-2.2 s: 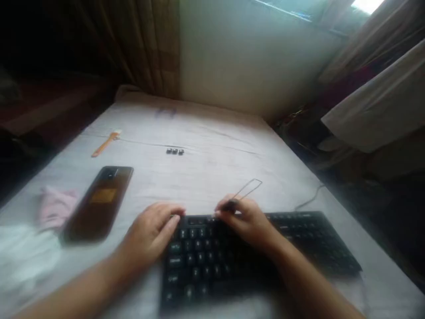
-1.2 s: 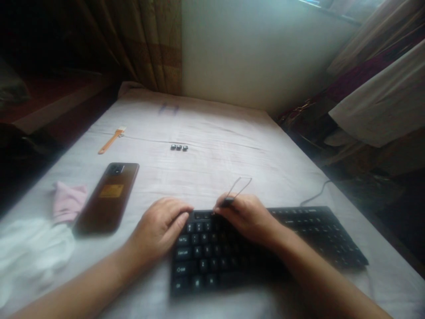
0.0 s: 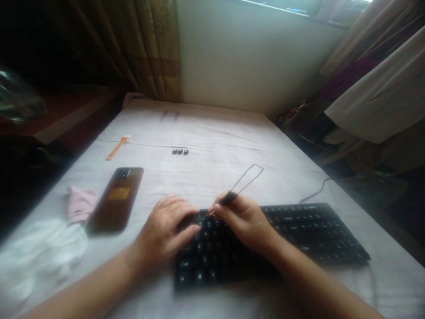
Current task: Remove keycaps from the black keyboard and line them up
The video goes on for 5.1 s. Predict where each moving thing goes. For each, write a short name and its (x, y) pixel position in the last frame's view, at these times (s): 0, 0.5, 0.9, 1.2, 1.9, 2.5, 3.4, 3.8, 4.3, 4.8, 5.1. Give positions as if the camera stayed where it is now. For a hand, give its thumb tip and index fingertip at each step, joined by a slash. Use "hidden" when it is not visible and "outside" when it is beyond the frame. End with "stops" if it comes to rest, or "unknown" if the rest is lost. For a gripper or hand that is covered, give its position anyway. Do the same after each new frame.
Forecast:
wire keycap puller: (228, 198) (218, 210) (210, 215) (216, 232) hidden hidden (207, 220) stops
black keycap: (211, 214) (200, 221) (197, 218) (195, 215) (196, 215) (190, 214) (195, 148) (194, 151) stops
left hand: (195, 225)/(198, 214) (195, 228)/(198, 224) (194, 224)/(194, 222) (190, 218)/(190, 216) (190, 219)/(190, 215) (187, 218)/(189, 216) (178, 201)/(183, 196) (180, 204)/(185, 197) stops
right hand: (215, 207)/(214, 212) (204, 218)/(201, 221) (209, 217)/(201, 216) (212, 219)/(203, 217) (211, 218)/(206, 220) (196, 215)/(192, 217) (197, 149)/(195, 149) (196, 151)/(194, 151) (192, 153)/(191, 153) stops

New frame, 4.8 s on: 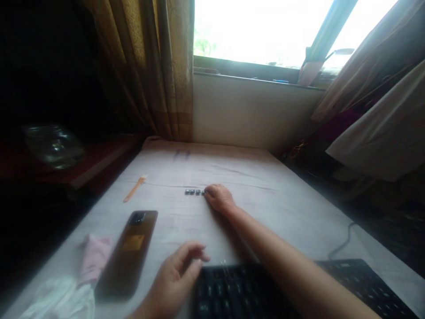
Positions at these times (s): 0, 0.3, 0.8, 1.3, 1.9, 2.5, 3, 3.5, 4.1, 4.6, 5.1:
wire keycap puller: (227, 281) (227, 281) (227, 281) hidden hidden (258, 234) (272, 243) (267, 250) (256, 261) (243, 261) (252, 255)
left hand: (198, 261)/(202, 249) (198, 261)/(203, 250) (200, 262)/(204, 251) (199, 258)/(204, 253) (199, 260)/(204, 252) (201, 262)/(205, 252) (203, 265)/(208, 257) (206, 272)/(211, 264) (206, 272)/(211, 263) (206, 272)/(211, 263) (210, 283)/(215, 266)
right hand: (206, 194)/(204, 192) (207, 195)/(205, 192) (215, 202)/(212, 200) (231, 245)/(223, 247) (229, 281)/(236, 286) (255, 254)/(253, 238) (263, 256)/(263, 253) (257, 260)/(257, 258) (250, 264)/(249, 270) (242, 265)/(244, 273) (247, 263)/(247, 268)

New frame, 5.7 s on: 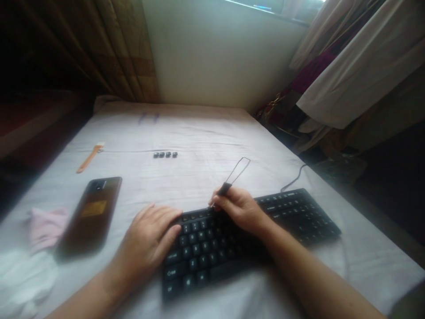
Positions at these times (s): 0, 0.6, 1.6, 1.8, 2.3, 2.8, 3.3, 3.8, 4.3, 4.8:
wire keycap puller: (224, 190) (197, 204) (201, 232) (202, 246) (200, 239) (199, 232) (198, 226) stops
black keycap: (212, 207) (183, 223) (179, 217) (176, 219) (173, 214) (172, 216) (184, 160) (179, 155) stops
left hand: (177, 227)/(182, 214) (177, 234)/(179, 220) (171, 222)/(176, 217) (173, 220)/(176, 217) (167, 220)/(176, 210) (166, 223)/(176, 209) (159, 208)/(163, 193) (160, 209)/(165, 196) stops
right hand: (214, 197)/(213, 204) (185, 215)/(183, 221) (195, 220)/(184, 220) (196, 225)/(189, 225) (203, 221)/(198, 228) (177, 217)/(175, 217) (188, 163)/(187, 164) (181, 155)/(182, 155) (181, 155)/(182, 154) (186, 157)/(184, 153)

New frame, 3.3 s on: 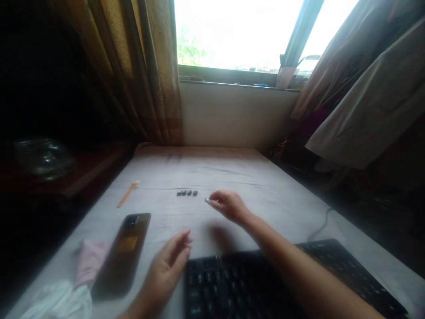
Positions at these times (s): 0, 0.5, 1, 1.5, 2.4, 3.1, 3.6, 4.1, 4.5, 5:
black keyboard: (280, 292) (280, 292) (280, 292) (280, 292) (280, 292) (280, 292) (288, 299) (280, 304) (272, 307) (270, 306)
wire keycap puller: (222, 276) (222, 276) (222, 276) (222, 276) (226, 267) (246, 209) (294, 209) (282, 213) (282, 216) (255, 215)
black keycap: (207, 200) (201, 194) stops
left hand: (186, 248)/(188, 233) (186, 249)/(189, 236) (186, 250)/(190, 237) (187, 250)/(191, 237) (191, 254)/(195, 240) (194, 260)/(199, 245) (209, 291)/(214, 259) (199, 296)/(205, 258) (183, 299)/(192, 262) (196, 241)/(198, 237)
right hand: (210, 203)/(209, 204) (202, 193)/(202, 193) (202, 194)/(202, 192) (206, 195)/(204, 192) (226, 270)/(219, 273) (252, 227)/(248, 222) (292, 225)/(291, 225) (283, 231)/(282, 231) (277, 232)/(279, 234) (247, 224)/(247, 225)

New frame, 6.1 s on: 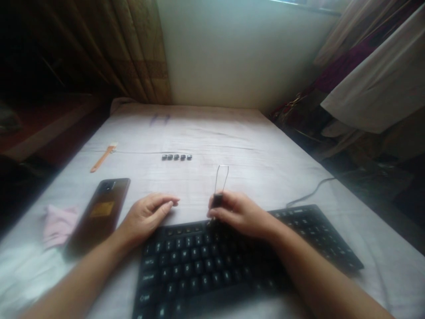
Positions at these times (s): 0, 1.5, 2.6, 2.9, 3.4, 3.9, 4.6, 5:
wire keycap puller: (217, 201) (206, 215) (224, 193) (228, 186) (225, 186) (212, 189) stops
black keycap: hidden hidden hidden hidden hidden hidden (185, 216) (191, 223)
left hand: (172, 204)/(177, 203) (173, 206)/(177, 204) (172, 207)/(178, 204) (172, 207)/(178, 205) (171, 207)/(178, 206) (184, 233)/(189, 220) (181, 221)/(183, 217) (186, 230)/(189, 224)
right hand: (210, 213)/(212, 214) (204, 222)/(208, 226) (218, 202)/(215, 211) (219, 196)/(217, 200) (218, 196)/(215, 192) (217, 199)/(213, 184) (217, 198)/(209, 196) (195, 228)/(191, 225)

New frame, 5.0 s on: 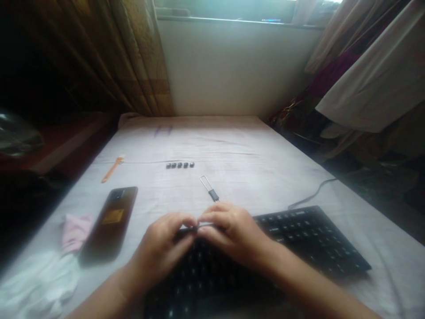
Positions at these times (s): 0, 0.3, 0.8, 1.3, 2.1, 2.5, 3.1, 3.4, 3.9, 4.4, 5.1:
black keycap: (196, 226) (197, 226) (198, 227) (196, 225) (182, 211) (181, 211) (183, 212) (183, 212) (184, 212) (182, 213) (198, 165)
black keycap: hidden hidden hidden hidden hidden (219, 222) (219, 210) (219, 211) hidden hidden (216, 213)
left hand: (192, 233)/(194, 227) (190, 233)/(193, 224) (192, 232)/(195, 222) (192, 228)/(195, 221) (178, 216)/(184, 209) (178, 216)/(184, 210) (179, 216)/(185, 209) (180, 216)/(185, 209) (180, 216)/(186, 208) (177, 215)/(180, 195) (175, 209)/(180, 200)
right hand: (199, 230)/(195, 228) (200, 233)/(195, 224) (201, 228)/(194, 224) (206, 222)/(201, 220) (219, 230)/(215, 231) (222, 223)/(215, 223) (223, 212)/(217, 209) (222, 214)/(217, 213) (213, 211)/(206, 210) (185, 217)/(179, 215) (199, 165)/(197, 164)

